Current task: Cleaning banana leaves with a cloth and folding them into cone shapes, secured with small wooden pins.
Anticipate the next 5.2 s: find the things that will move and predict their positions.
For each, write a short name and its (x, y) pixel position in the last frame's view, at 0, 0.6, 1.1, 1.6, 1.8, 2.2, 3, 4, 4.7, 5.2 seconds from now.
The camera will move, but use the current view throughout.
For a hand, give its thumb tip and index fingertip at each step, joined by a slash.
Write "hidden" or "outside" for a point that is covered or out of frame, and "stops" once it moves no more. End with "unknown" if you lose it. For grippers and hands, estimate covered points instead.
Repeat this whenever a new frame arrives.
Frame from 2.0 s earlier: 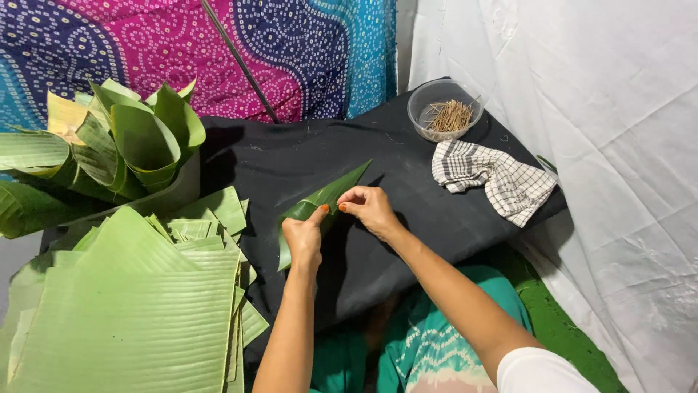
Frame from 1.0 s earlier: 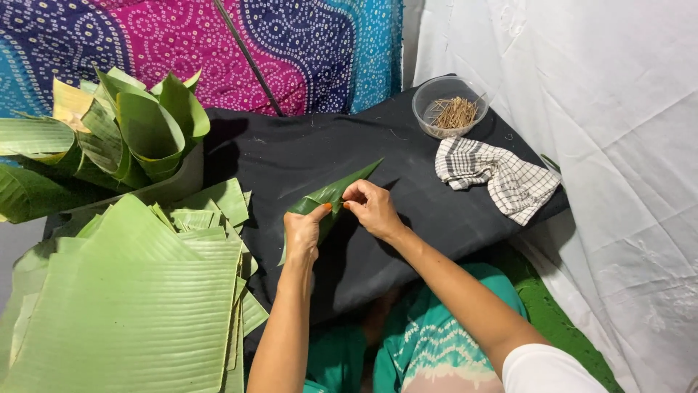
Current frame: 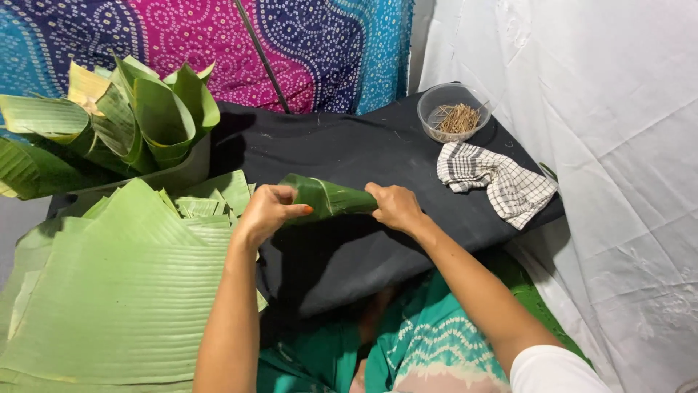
pinned banana leaf cone: (327, 200) (277, 220) (147, 244) (55, 246) (43, 247) (112, 252) (81, 259) (53, 106) outside (16, 138)
left hand: (312, 214)/(308, 201) (257, 220)/(253, 217) (197, 234)/(180, 224) (171, 243)/(156, 228) (180, 243)/(149, 229) (221, 266)/(207, 246) (196, 275)/(191, 260) (124, 193)/(111, 175) (127, 176)/(109, 173) (125, 180)/(116, 184)
right hand: (379, 213)/(372, 197) (331, 240)/(337, 224) (239, 271)/(243, 252) (195, 267)/(183, 232) (187, 252)/(178, 203) (210, 224)/(209, 216) (184, 249)/(172, 237) (105, 121)/(97, 115) (64, 140)/(50, 140) (96, 137)/(86, 145)

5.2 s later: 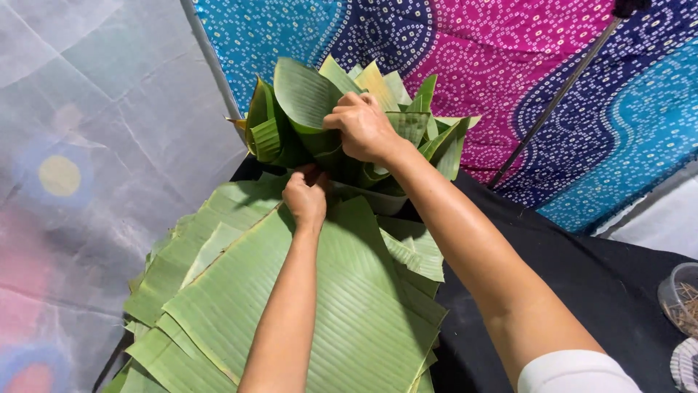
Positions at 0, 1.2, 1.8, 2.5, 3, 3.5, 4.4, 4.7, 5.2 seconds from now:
pinned banana leaf cone: (309, 111) (310, 147) stops
rectangular banana leaf piece: (318, 317) (318, 317) (294, 331) (308, 304) (319, 312) (498, 304) (523, 330) stops
large banana leaf sheet with a tan edge: hidden hidden hidden (264, 346) (264, 346) (264, 346) (264, 346) (272, 323) (256, 294)
left hand: (325, 173)/(315, 171) (343, 316)/(325, 273) (349, 301)/(307, 267) (383, 380)/(395, 346) outside (419, 358)/(436, 362) outside outside/(345, 341) (346, 379)/(355, 308)
right hand: (344, 132)/(333, 135) (356, 344)/(354, 291) (375, 329)/(379, 290) (369, 298)/(373, 285) (429, 265)/(425, 252) (600, 344)/(602, 333) outside/(695, 378) (678, 392)/(691, 372) (671, 384)/(687, 365)

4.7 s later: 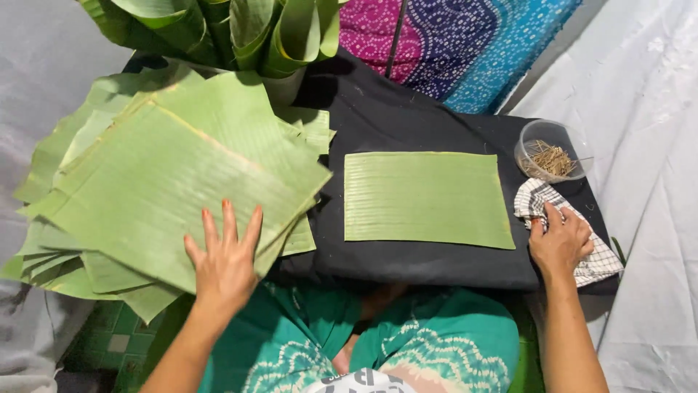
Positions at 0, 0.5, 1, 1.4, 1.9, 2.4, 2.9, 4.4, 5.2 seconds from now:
rectangular banana leaf piece: (425, 199) (425, 199) (423, 200) (426, 199) (425, 201) (431, 200) (419, 204) (416, 203) (410, 201)
white checkered cloth: (567, 231) (567, 231) (567, 231) (549, 191) (454, 199) (427, 204) (490, 218) (479, 212) (516, 234)
large banana leaf sheet with a tan edge: (180, 196) (159, 172) (175, 176) stops
left hand: (241, 260)/(256, 209) (260, 239)/(261, 180) (374, 206)/(368, 181) (375, 204)/(368, 181) (356, 206)/(361, 184) (354, 207)/(361, 185) (349, 204)/(350, 174) (358, 204)/(349, 175) (368, 181)/(358, 169)
right hand: (535, 223)/(545, 207) (529, 216)/(540, 199) (506, 208)/(509, 184) (554, 178)/(545, 174) (401, 183)/(396, 168) (369, 188)/(368, 166) (431, 186)/(438, 167) (412, 189)/(424, 167) (461, 204)/(465, 181)

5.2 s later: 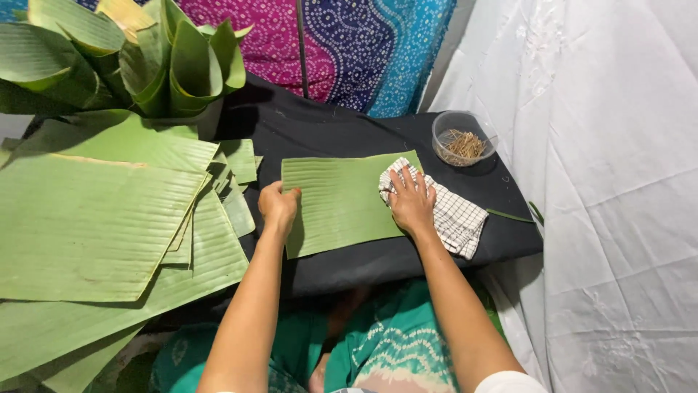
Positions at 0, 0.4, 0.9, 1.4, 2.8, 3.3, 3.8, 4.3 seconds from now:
rectangular banana leaf piece: (349, 202) (349, 154) (353, 194) (348, 200) (329, 162) (335, 212) (353, 216) (349, 225)
white checkered cloth: (438, 210) (452, 171) (353, 212) (371, 204) (449, 197) (467, 203) (478, 208) (478, 208)
left hand: (302, 192)/(291, 183) (308, 201)/(324, 197) (321, 262)/(332, 261) (318, 263)/(332, 258) (253, 221)/(250, 215) (288, 232)/(256, 212) (301, 230)/(305, 222) (287, 235)/(303, 220)
right hand: (393, 194)/(392, 173) (463, 151)/(453, 156) (317, 232)/(304, 217) (328, 217)/(319, 197) (448, 197)/(440, 183) (453, 207)/(455, 188) (410, 172)/(408, 175) (388, 153)/(383, 162)

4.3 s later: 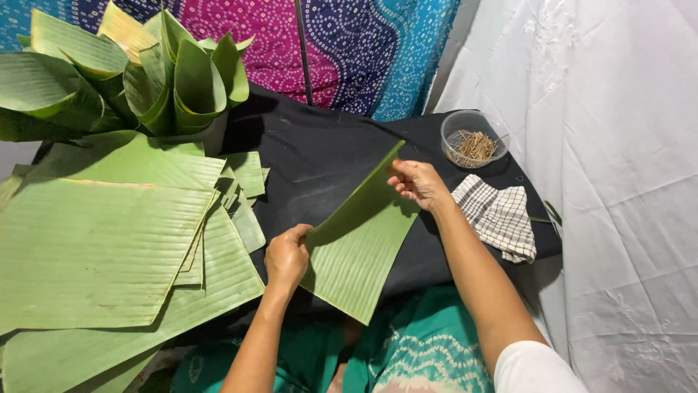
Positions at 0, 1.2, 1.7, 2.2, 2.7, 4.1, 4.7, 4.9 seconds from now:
rectangular banana leaf piece: (360, 235) (351, 239) (352, 234) (362, 223) (382, 237) (380, 240) (382, 228) (382, 216)
left hand: (298, 248)/(313, 231) (315, 197)/(317, 196) (316, 203)/(315, 195) (318, 201)/(318, 187) (323, 207)/(331, 204) (337, 261)/(345, 245) (352, 283)/(360, 258) (354, 276)/(356, 260)
right hand: (398, 159)/(392, 168) (379, 204)/(379, 204) (398, 201)/(399, 198) (387, 210)/(393, 190) (391, 212)/(391, 204) (386, 206)/(368, 224) (400, 183)/(383, 192) (409, 177)/(391, 162)

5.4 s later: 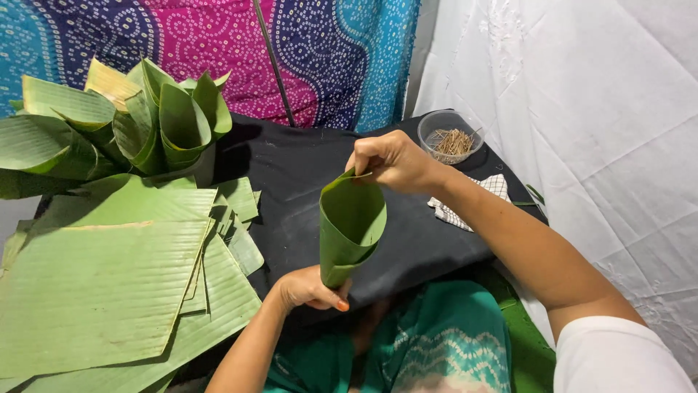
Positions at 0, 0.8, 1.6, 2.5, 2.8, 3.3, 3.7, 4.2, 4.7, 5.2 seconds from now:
rectangular banana leaf piece: (349, 229) (357, 220) (375, 242) (344, 187) (349, 181) (332, 200) (333, 205) (347, 205) (345, 199) (312, 196)
left hand: (347, 309)/(333, 299) (348, 285)/(355, 264) (357, 302)/(360, 297) (375, 254)/(361, 252) (368, 257)/(353, 244) (336, 206)/(318, 197) (346, 218)/(344, 212) (352, 209)/(343, 205) (355, 212)/(342, 206) (322, 210)/(312, 205)
right hand: (350, 181)/(360, 178) (361, 176)/(371, 166) (375, 202)/(354, 201) (326, 229)/(336, 200) (320, 219)/(340, 193) (357, 218)/(341, 185) (364, 232)/(349, 197) (377, 208)/(370, 168) (354, 210)/(357, 215) (434, 136)/(431, 134)

